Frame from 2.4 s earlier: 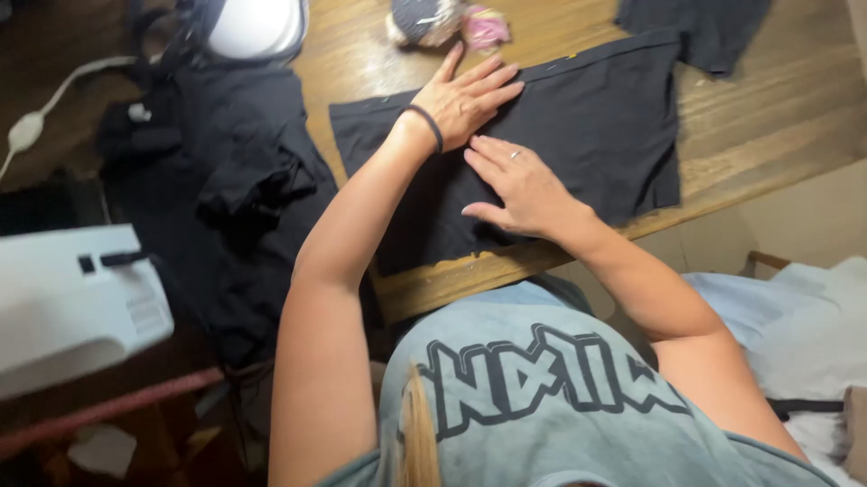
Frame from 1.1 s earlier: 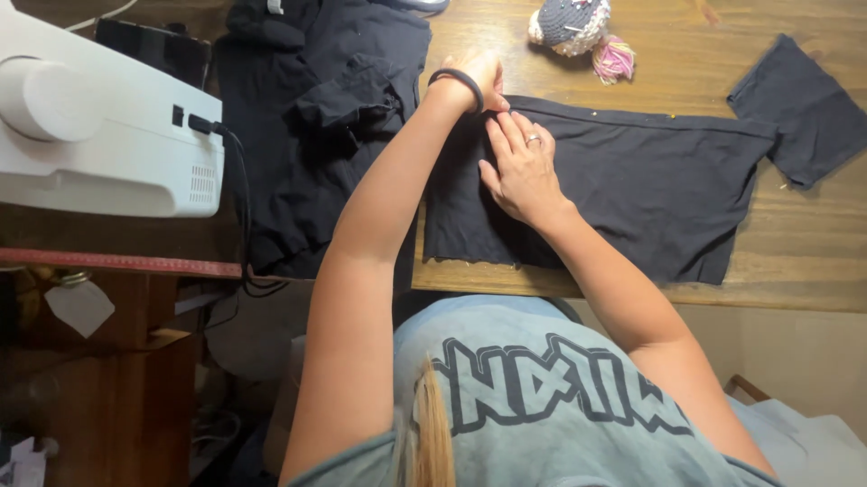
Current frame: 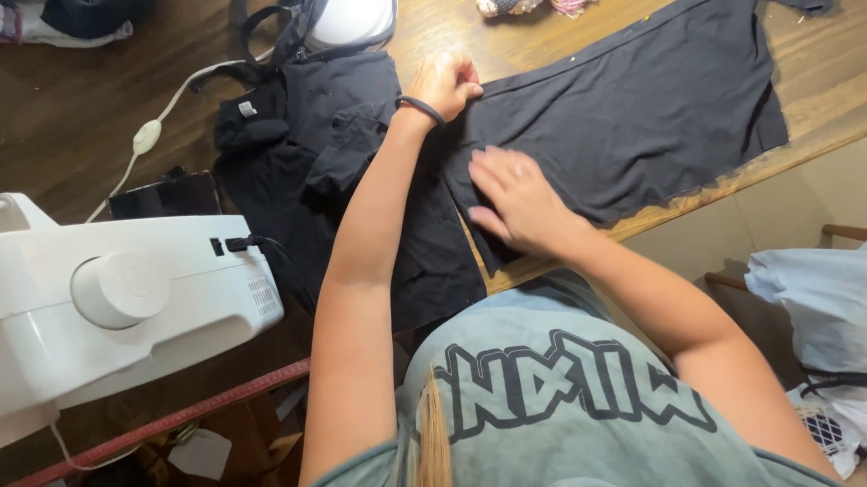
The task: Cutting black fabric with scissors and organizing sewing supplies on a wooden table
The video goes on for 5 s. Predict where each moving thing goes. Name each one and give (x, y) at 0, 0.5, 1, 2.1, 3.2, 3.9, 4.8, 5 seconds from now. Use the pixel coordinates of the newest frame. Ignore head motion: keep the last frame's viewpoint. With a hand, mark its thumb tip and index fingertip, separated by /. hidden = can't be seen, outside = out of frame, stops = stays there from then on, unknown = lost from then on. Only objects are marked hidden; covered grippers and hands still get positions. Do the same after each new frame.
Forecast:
large black fabric panel with pinned hem: (616, 135) (609, 145) (623, 131) (607, 138) (633, 72) stops
small black fabric sleeve piece: (806, 5) (806, 5) (806, 5) (806, 5) outside (696, 84) (709, 86) (724, 50)
left hand: (480, 90)/(473, 90) (448, 125)/(418, 107) (497, 80)/(518, 78) (571, 187)/(584, 122) (705, 37)/outside (586, 129)/(560, 97) (630, 128)/(625, 115) (626, 118)/(601, 81)
right hand: (472, 212)/(472, 168) (478, 273)/(478, 233) (495, 182)/(505, 127) (665, 198)/(679, 188) outside (707, 68)/(731, 44) (666, 42)/(671, 44) (688, 2)/outside

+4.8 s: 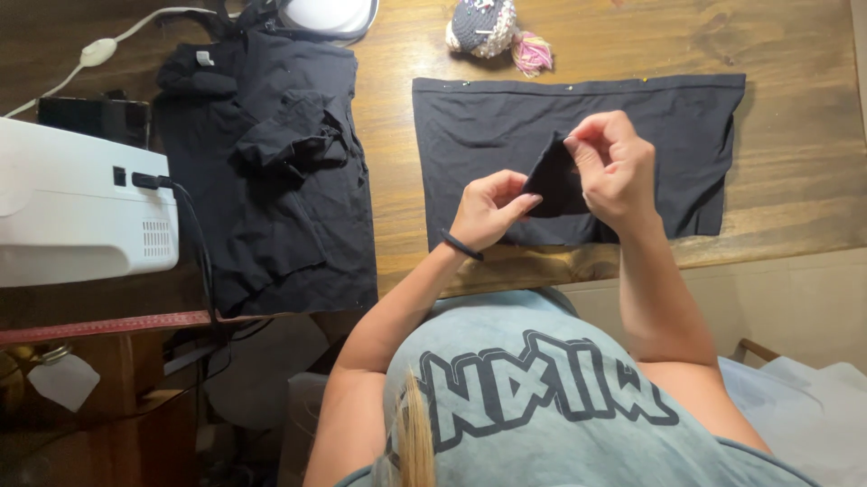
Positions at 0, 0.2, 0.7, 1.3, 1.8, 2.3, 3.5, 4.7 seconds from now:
small black fabric sleeve piece: (555, 183) (549, 154) (404, 250) (295, 281) (233, 342) (125, 398) outside (497, 259)
metal scissors: hidden hidden hidden hidden hidden hidden outside (566, 180)
left hand: (537, 198)/(536, 185) (519, 188)/(506, 149) (393, 216)/(365, 202) (271, 257)/(260, 256) (177, 362)/(182, 363) (128, 378)/(60, 362) (24, 443)/(17, 431) (495, 251)/(495, 237)
right hand: (574, 134)/(576, 136) (588, 106)/(589, 100) (446, 218)/(445, 213) (343, 259)/(346, 247) (306, 298)/(302, 279) (198, 329)/(194, 327) outside (540, 240)/(550, 207)

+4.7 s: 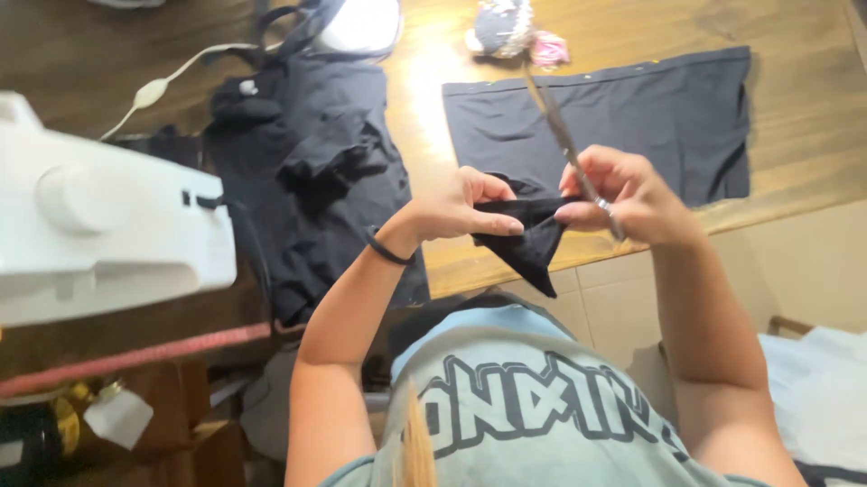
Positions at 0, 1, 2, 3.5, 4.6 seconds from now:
small black fabric sleeve piece: (526, 233) (561, 107) (551, 125) (551, 150) (560, 152)
metal scissors: (576, 160) (678, 143) (643, 172) (628, 177) (623, 179)
left hand: (521, 229)/(518, 219) (562, 133)/(559, 96) (564, 129)/(562, 114) (576, 148)/(573, 148) (567, 158)/(550, 94)
right hand: (559, 216)/(564, 186) (720, 152)/(670, 178) (651, 202)/(643, 196) (637, 213)/(646, 201) (628, 218)/(641, 186)

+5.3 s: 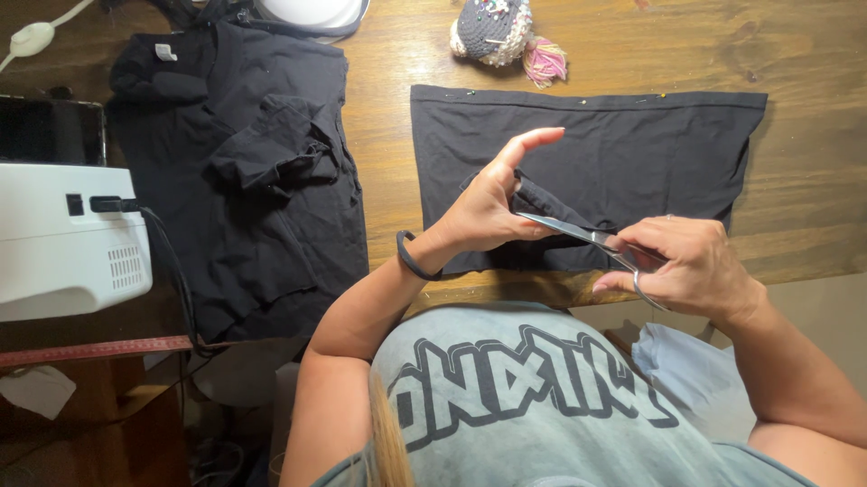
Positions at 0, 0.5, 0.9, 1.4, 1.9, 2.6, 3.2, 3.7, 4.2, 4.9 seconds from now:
small black fabric sleeve piece: (545, 206) (544, 204) (542, 203) (543, 211) (556, 220) (543, 257) (502, 198) (546, 223) (544, 261) (536, 284)
metal scissors: (599, 239) (600, 241) (595, 238) (591, 240) (597, 242) (580, 249) (725, 164) (702, 172) (726, 257) (696, 291)
left hand: (560, 227)/(561, 136) (548, 221)/(541, 133) (536, 221)/(540, 138) (551, 239)/(556, 153) (540, 223)/(555, 211) (551, 248)/(538, 255) (516, 241)/(548, 217) (443, 247)/(443, 186) (412, 260)/(432, 283) (424, 283)/(419, 277)
right hand: (595, 290)/(615, 249) (590, 288)/(612, 249) (596, 277)/(612, 247) (590, 279)/(607, 247) (602, 297)/(607, 253) (576, 298)/(588, 274) (643, 243)/(674, 201) (636, 216)/(661, 213) (649, 288)/(675, 273) (631, 293)/(668, 295)

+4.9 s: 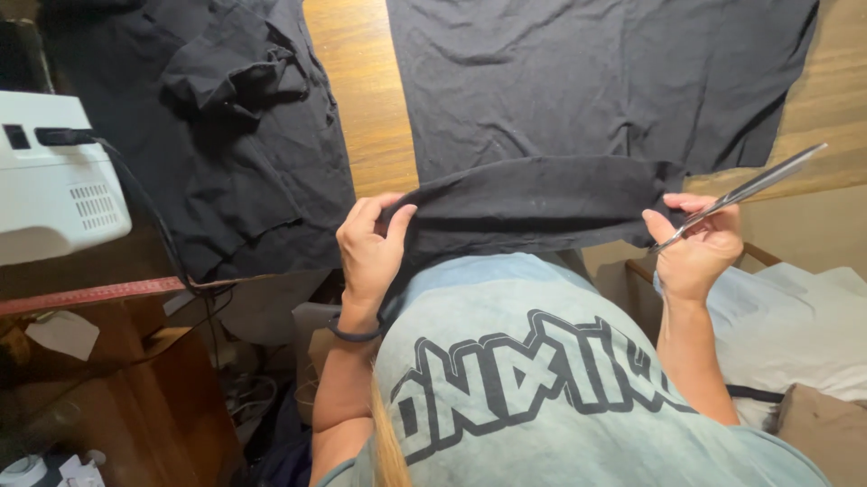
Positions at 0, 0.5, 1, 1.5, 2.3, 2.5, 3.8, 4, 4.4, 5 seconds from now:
large black fabric panel with pinned hem: (596, 74) (596, 74) (596, 74) (596, 74) (596, 74) (596, 74) (596, 74) (611, 73) (610, 9) outside
small black fabric sleeve piece: (535, 203) (537, 198) (556, 196) (569, 194) (576, 197) (572, 194) (565, 203) (562, 200) (570, 136) (590, 95)
small black fabric sleeve piece: (233, 70) (233, 70) (233, 70) (233, 70) (233, 70) (233, 70) (233, 70) (233, 70) (233, 70) (232, 52)
metal scissors: (725, 200) (750, 204) (797, 207) (823, 185) (810, 185) (794, 160) (735, 181) (693, 138) (727, 26) (823, 123)
left hand: (409, 208)/(402, 201) (403, 203)/(401, 201) (417, 205)/(390, 174) (440, 210)/(430, 193) (449, 203)/(429, 188) (448, 206)/(400, 199) (518, 204)/(481, 144) (527, 177)/(482, 103) (530, 86)/(487, 2) (217, 88)/(204, 67)
right hand: (647, 209)/(691, 208) (659, 199)/(707, 208) (698, 188)/(744, 203) (732, 179)/(778, 185) (737, 168)/(770, 183) (734, 167)/(759, 170) (712, 158)/(740, 165) (671, 139)/(707, 140) (698, 51)/(732, 32) (789, 77)/(793, 73)

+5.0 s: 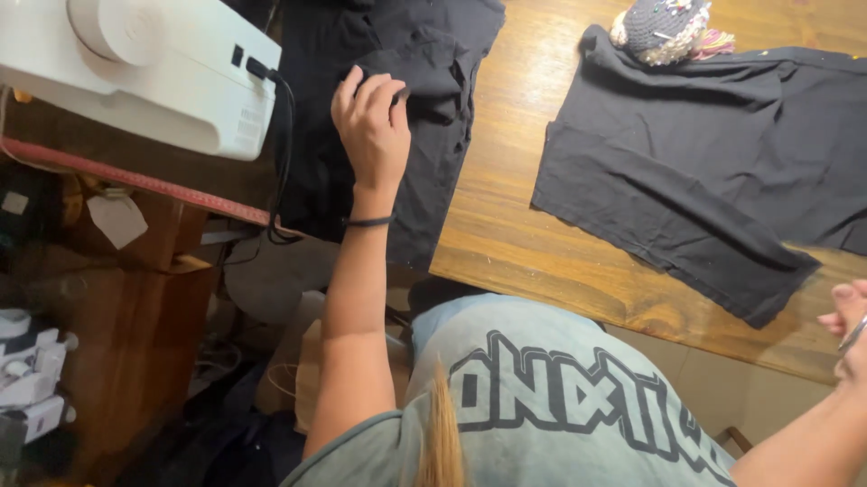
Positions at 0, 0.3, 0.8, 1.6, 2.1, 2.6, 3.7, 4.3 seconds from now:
small black fabric sleeve piece: (413, 78) (499, 130) (527, 208) (543, 222) (520, 236) (551, 227) (575, 232) (586, 233)
metal scissors: (853, 335) (672, 235) (632, 188) (632, 201) (613, 234) (692, 234) (733, 240) (756, 221)
left hand: (402, 100)/(406, 83) (513, 137)/(512, 122) (540, 157)/(531, 145) (532, 211)/(538, 210) (496, 202)/(510, 204) (560, 235)/(568, 222) (581, 216)/(582, 214) (550, 222)/(541, 215)
right hand: (835, 286)/(837, 284) (619, 279)/(636, 259) (574, 220)/(594, 212) (570, 244)/(587, 226) (560, 280)/(574, 253) (602, 254)/(632, 236) (634, 257)/(667, 256) (660, 238)/(687, 241)

